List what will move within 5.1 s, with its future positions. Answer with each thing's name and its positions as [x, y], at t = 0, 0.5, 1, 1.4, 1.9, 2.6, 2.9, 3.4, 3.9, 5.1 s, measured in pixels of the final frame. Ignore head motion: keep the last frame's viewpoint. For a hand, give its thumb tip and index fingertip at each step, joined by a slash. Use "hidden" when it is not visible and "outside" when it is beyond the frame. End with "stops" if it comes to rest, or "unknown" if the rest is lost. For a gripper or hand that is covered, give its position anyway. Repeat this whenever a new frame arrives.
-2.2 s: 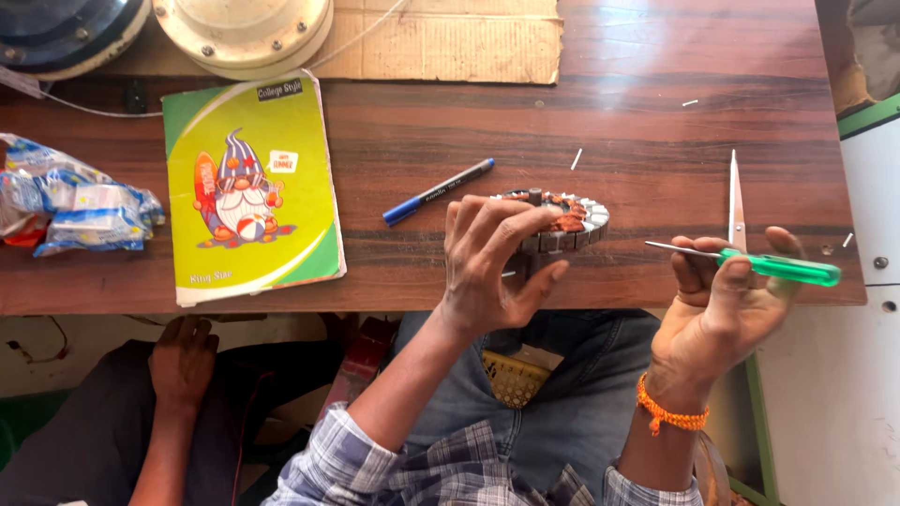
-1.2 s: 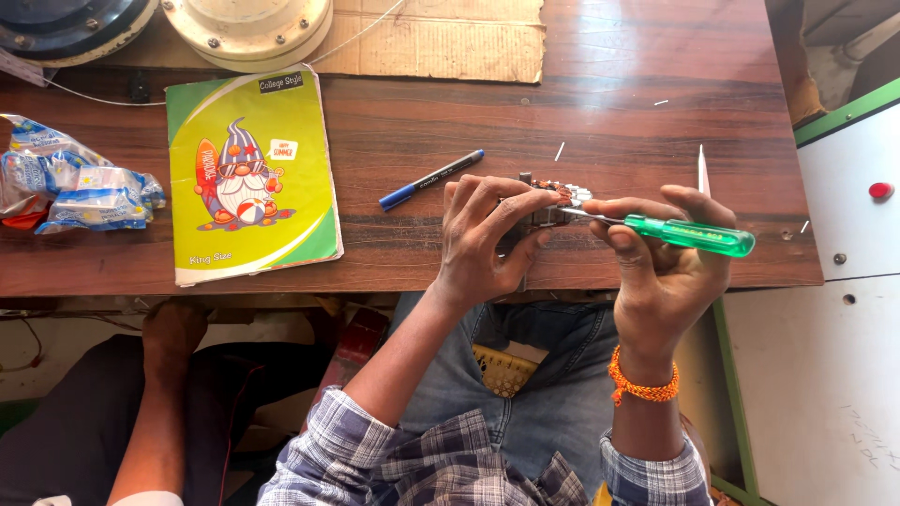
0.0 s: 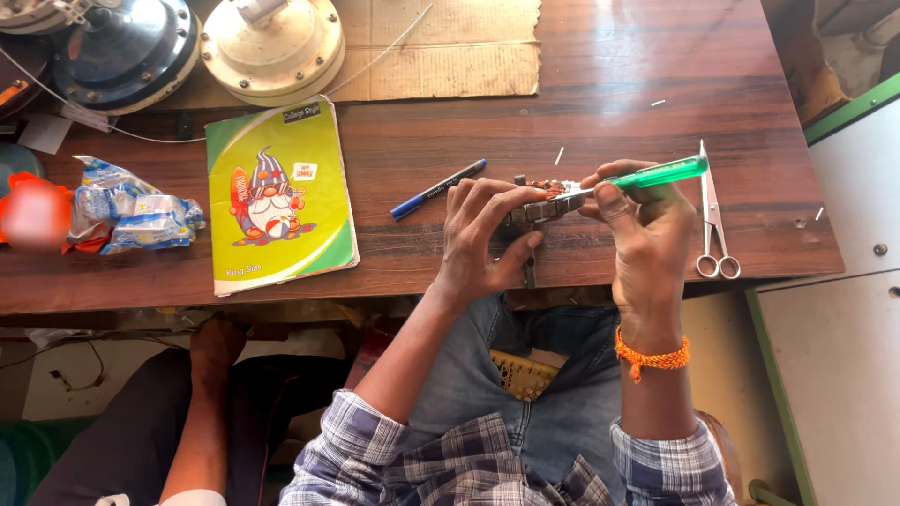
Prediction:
fan motor stator with copper windings: [534, 204] [534, 205] [536, 201] [534, 201] [531, 202] [541, 225] [546, 222] [548, 219] [546, 203] [554, 205]
green-handled screwdriver: [636, 180] [646, 237] [621, 264] [659, 255] [696, 266] [653, 270] [641, 275] [624, 294] [725, 255] [680, 215]
left hand: [538, 235]/[537, 194] [543, 235]/[542, 190] [544, 226]/[548, 186] [540, 222]/[530, 175] [540, 223]/[538, 179] [539, 257]/[570, 210] [546, 248]/[573, 200] [549, 242]/[568, 193] [546, 223]/[559, 182] [566, 226]/[559, 191]
right hand: [600, 186]/[607, 171] [609, 228]/[624, 211] [580, 245]/[594, 227] [619, 243]/[636, 221] [666, 254]/[673, 236] [617, 264]/[630, 241] [601, 262]/[617, 240] [584, 268]/[603, 253] [691, 244]/[702, 220] [643, 210]/[660, 192]

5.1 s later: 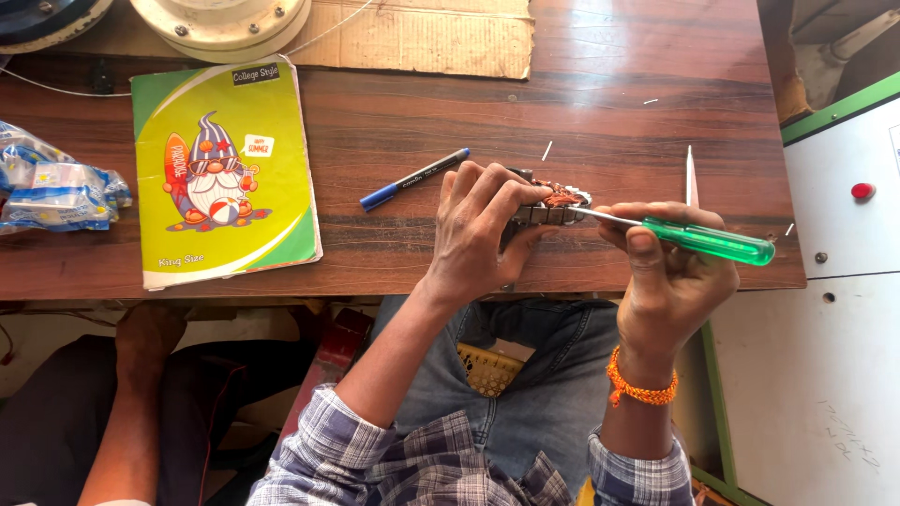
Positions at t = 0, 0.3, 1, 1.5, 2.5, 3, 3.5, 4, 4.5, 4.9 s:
fan motor stator with copper windings: [537, 205] [536, 203] [534, 204] [536, 204] [533, 204] [533, 205] [533, 203] [520, 197] stops
green-handled screwdriver: [672, 232] [655, 233] [625, 186] [671, 265] [634, 275] [624, 296] [623, 288] [634, 173] [585, 142] [585, 142]
left hand: [547, 228]/[544, 192] [547, 227]/[544, 190] [556, 229]/[550, 190] [545, 231]/[584, 195] [549, 226]/[564, 196] [549, 221]/[563, 195] [552, 225]/[570, 180] [480, 237]/[466, 152] [428, 226]/[435, 202] [425, 214]/[431, 196]
right hand: [636, 224]/[652, 204] [614, 221]/[636, 201] [592, 185]/[608, 157] [649, 240]/[658, 224] [583, 250]/[599, 233] [582, 260]/[583, 238] [589, 255]/[588, 237] [631, 179]/[649, 198] [655, 184]/[648, 199] [656, 175]/[653, 189]

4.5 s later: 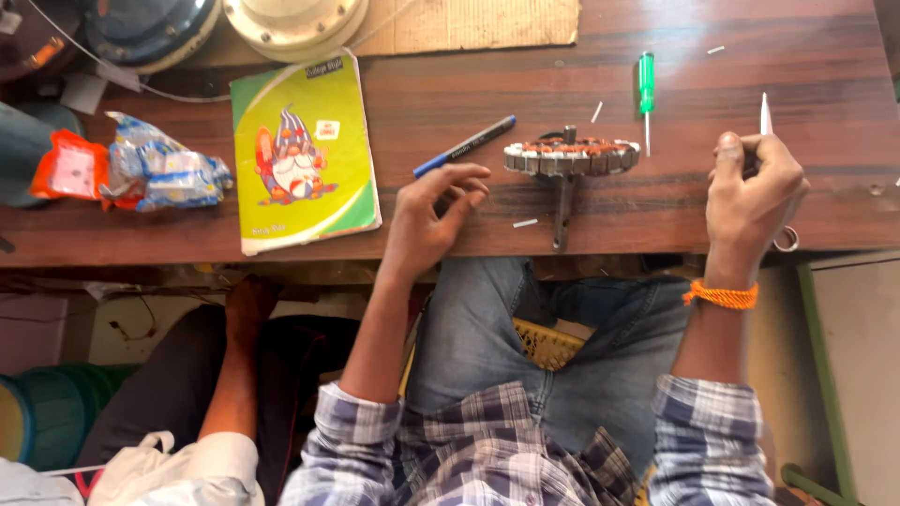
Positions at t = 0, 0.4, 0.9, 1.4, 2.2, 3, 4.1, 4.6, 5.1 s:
left hand: [479, 194]/[485, 170] [477, 183]/[482, 165] [480, 167]/[486, 150] [481, 161]/[489, 142] [478, 155]/[484, 137] [485, 191]/[486, 178] [491, 194]/[491, 181] [489, 207]/[492, 195] [520, 228]/[526, 211]
right hand: [731, 141]/[724, 159] [731, 130]/[727, 146] [727, 117]/[717, 116] [711, 101]/[698, 107] [710, 112]/[698, 119] [728, 133]/[715, 146] [730, 144]/[719, 156] [727, 143]/[719, 163] [713, 165]/[701, 184]

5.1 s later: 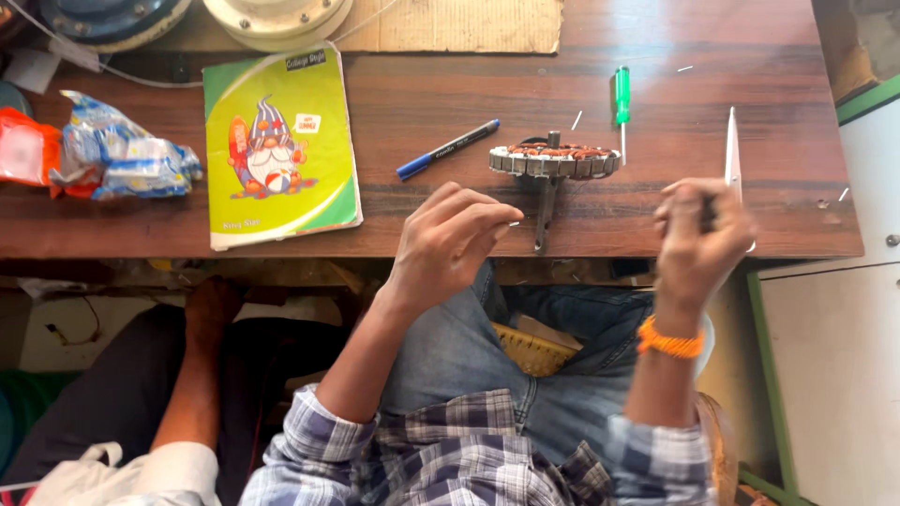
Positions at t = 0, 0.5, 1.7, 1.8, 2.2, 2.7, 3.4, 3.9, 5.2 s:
left hand: [504, 229]/[512, 213] [532, 226]/[576, 196] [556, 179]/[561, 178] [556, 180]/[561, 179] [579, 188]/[582, 91] [561, 188]/[544, 91] [540, 194]/[582, 178] [548, 197]/[548, 194] [579, 187]/[591, 96]
right hand: [686, 175]/[674, 194] [564, 210]/[573, 192] [576, 124]/[580, 118] [577, 117]/[581, 112] [605, 118]/[614, 111] [583, 179]/[588, 176] [565, 200]/[571, 208] [597, 244]/[602, 242] [630, 109]/[640, 107]

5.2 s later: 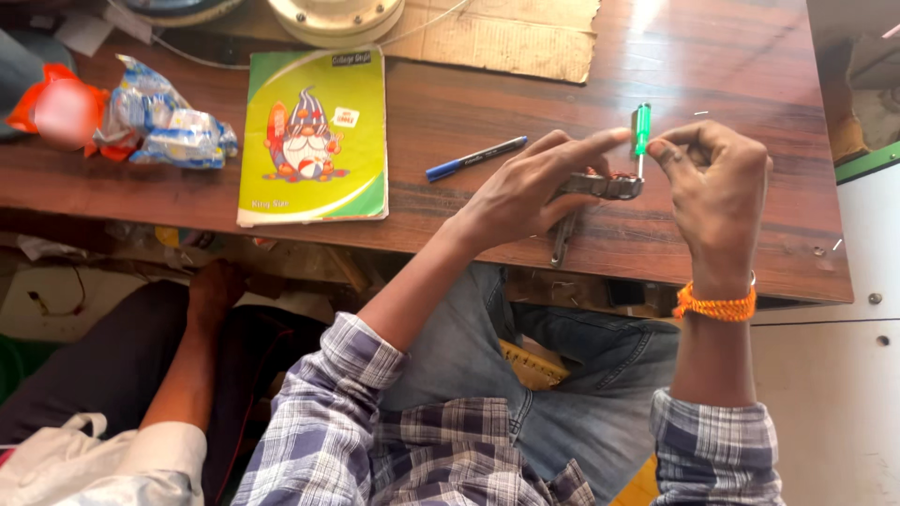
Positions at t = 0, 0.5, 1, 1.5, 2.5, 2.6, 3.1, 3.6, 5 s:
left hand: [598, 208]/[623, 122] [587, 213]/[602, 110] [582, 211]/[592, 114] [576, 207]/[606, 153] [579, 205]/[573, 213] [577, 203]/[574, 212] [589, 207]/[577, 198] [584, 209]/[601, 107] [554, 212]/[596, 192]
right hand: [653, 141]/[661, 141] [609, 219]/[613, 216] [610, 218]/[611, 212] [579, 236]/[578, 229] [598, 151]/[600, 145] [602, 145]/[605, 137] [642, 141]/[649, 131] [632, 200]/[637, 196] [567, 237]/[561, 229]

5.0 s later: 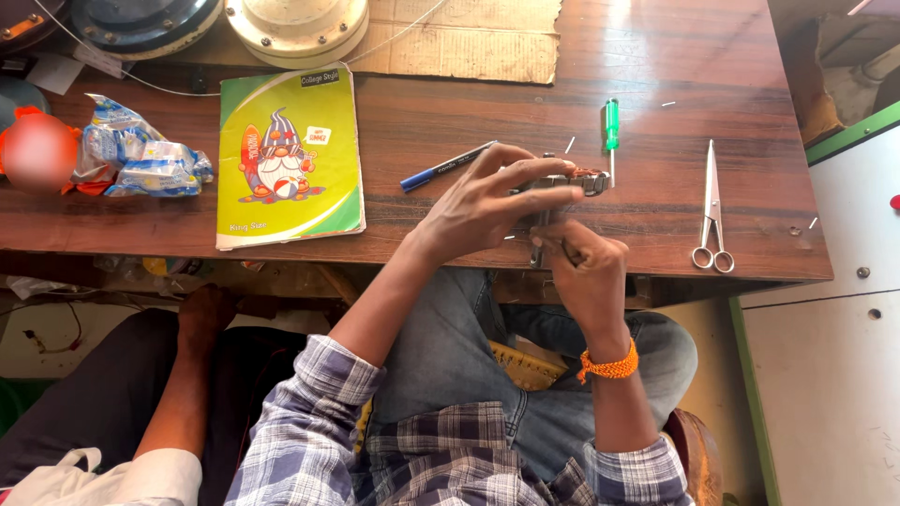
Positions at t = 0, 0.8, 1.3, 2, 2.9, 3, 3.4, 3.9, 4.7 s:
left hand: [531, 213]/[568, 190] [552, 207]/[551, 211] [548, 198]/[549, 205] [570, 206]/[577, 117] [541, 225]/[553, 217] [545, 231]/[551, 220] [551, 205]/[550, 210] [561, 201]/[560, 200] [558, 207]/[568, 153]
right hand: [546, 236]/[539, 229] [578, 162]/[583, 160] [578, 140]/[582, 133] [633, 152]/[635, 148] [567, 253]/[560, 245] [580, 252]/[577, 242] [571, 160]/[574, 156] [606, 136]/[606, 130] [578, 222]/[572, 211]

